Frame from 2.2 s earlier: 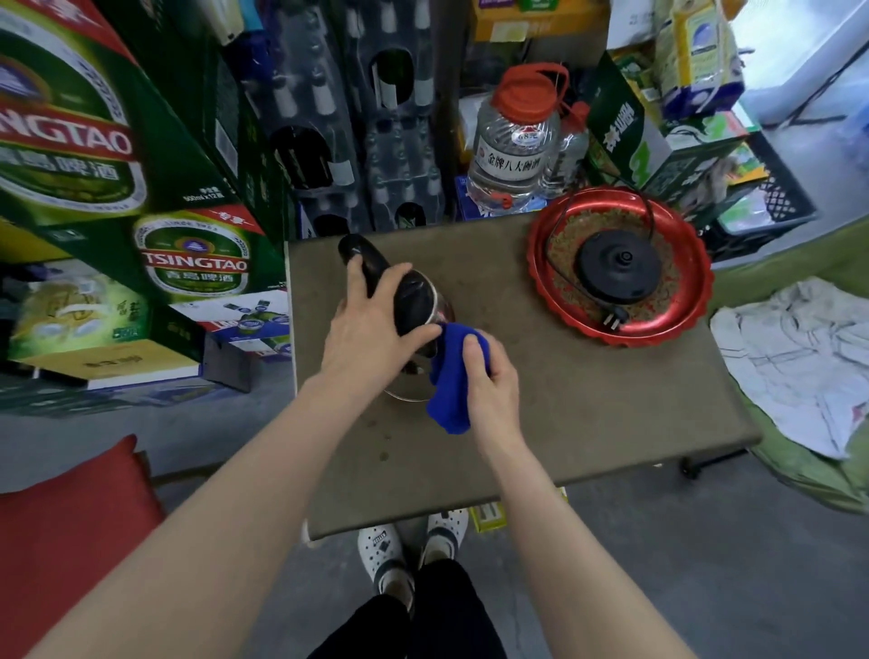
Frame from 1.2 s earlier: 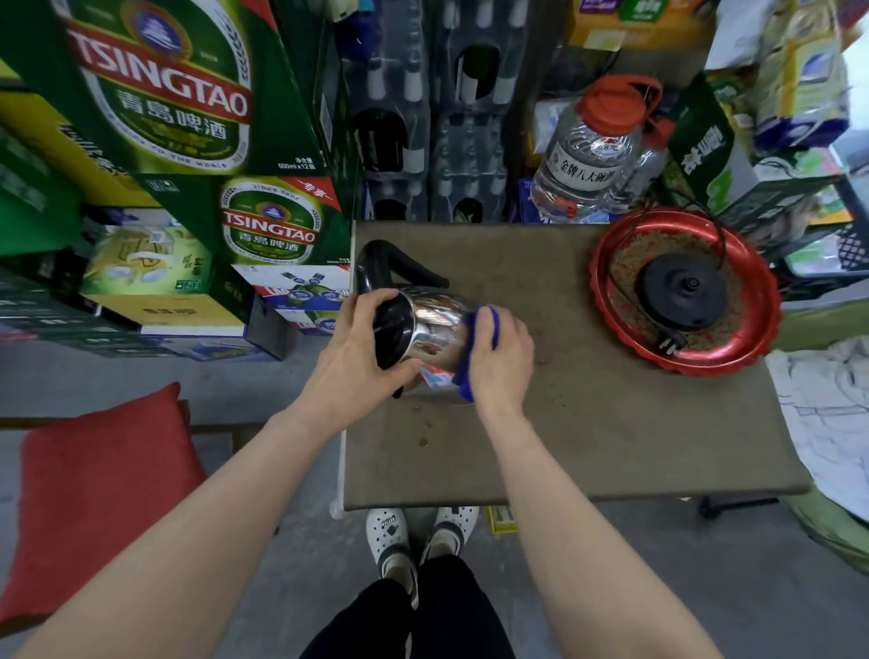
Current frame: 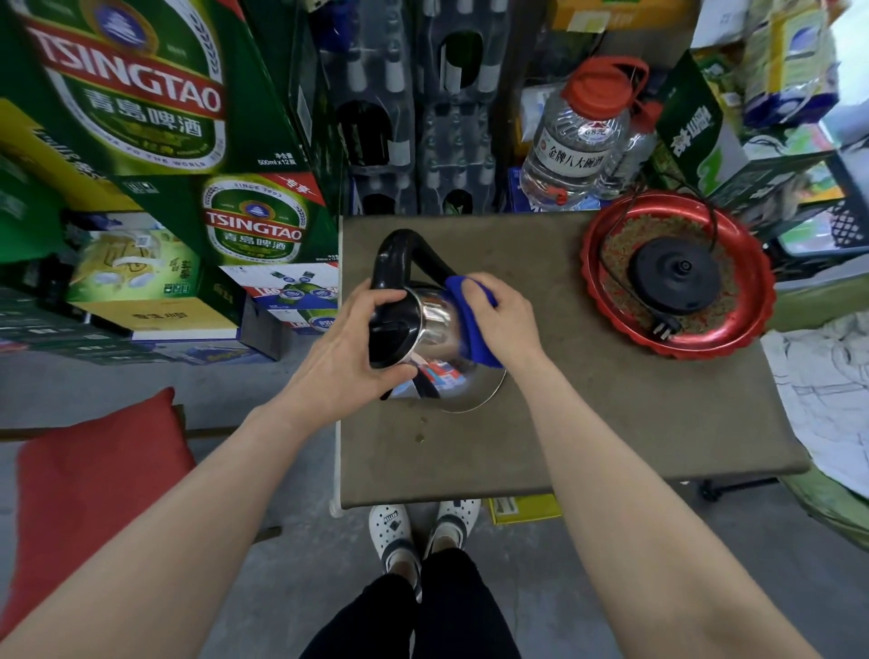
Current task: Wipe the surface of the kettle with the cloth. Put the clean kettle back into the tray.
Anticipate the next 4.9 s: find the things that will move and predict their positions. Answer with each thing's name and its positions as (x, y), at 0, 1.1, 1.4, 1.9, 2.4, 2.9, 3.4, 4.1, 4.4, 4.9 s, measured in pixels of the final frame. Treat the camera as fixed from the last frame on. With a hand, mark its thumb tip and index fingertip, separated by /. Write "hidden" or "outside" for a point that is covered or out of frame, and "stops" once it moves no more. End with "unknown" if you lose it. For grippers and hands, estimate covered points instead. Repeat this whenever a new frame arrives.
steel electric kettle with black handle: (434, 342) (475, 386) (529, 330) (752, 226) (740, 226) (734, 230) (733, 238) (736, 233) (736, 235) (721, 229)
blue cloth: (471, 321) (563, 414) stops
left hand: (412, 370)/(401, 292) (458, 423)/(477, 318) (503, 384)/(474, 308) (740, 269)/(706, 209) (736, 262)/(701, 211) (733, 270)/(710, 211) (740, 277)/(708, 202) (737, 266)/(711, 198) (738, 269)/(714, 202) (748, 265)/(684, 197)
right hand: (469, 285)/(458, 285) (531, 336)/(517, 309) (613, 337)/(630, 315) (859, 246)/outside (841, 238)/(858, 217) (825, 254)/(833, 232) (829, 266)/(846, 254) (829, 262)/(845, 247) (825, 269)/(849, 252) (813, 251)/(833, 223)

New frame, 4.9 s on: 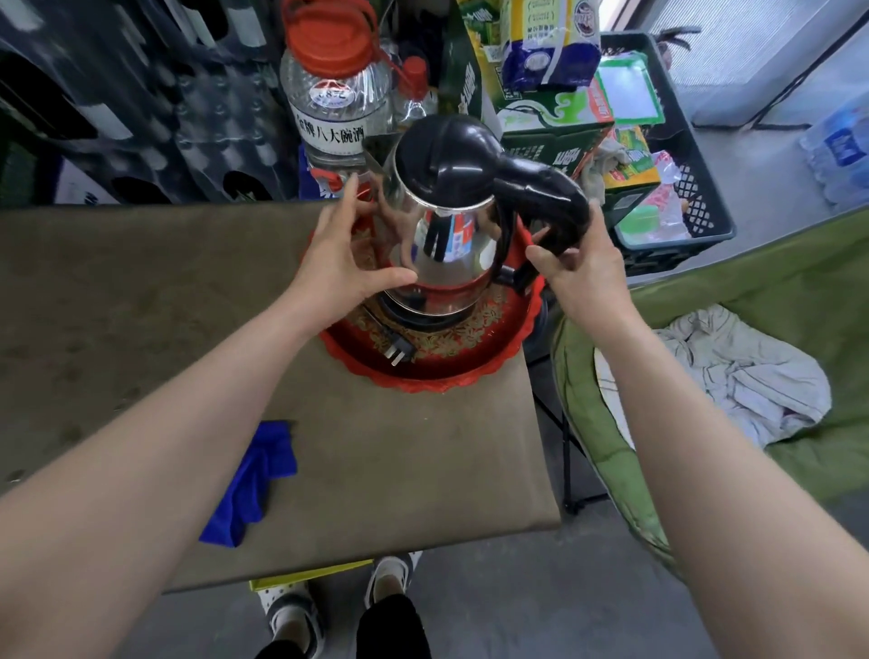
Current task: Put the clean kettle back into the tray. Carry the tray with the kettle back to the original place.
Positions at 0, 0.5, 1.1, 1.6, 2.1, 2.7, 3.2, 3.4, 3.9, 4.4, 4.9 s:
steel electric kettle with black handle: (441, 220) (429, 225) (421, 238) (373, 283) (71, 394) outside hidden hidden hidden hidden hidden
round red tray: (428, 292) (428, 292) (422, 290) (385, 325) (65, 502) outside hidden hidden hidden hidden hidden
black kettle base with cord: (428, 315) (428, 315) (428, 315) (380, 362) (68, 573) outside hidden hidden hidden hidden hidden
left hand: (419, 274)/(358, 177) (398, 295)/(356, 206) (366, 357)/(319, 320) (284, 370)/(256, 320) outside unknown
right hand: (531, 250)/(556, 212) (520, 273)/(535, 226) (520, 237)/(520, 225) (490, 282)/(491, 265) (256, 393)/(256, 348) outside unknown

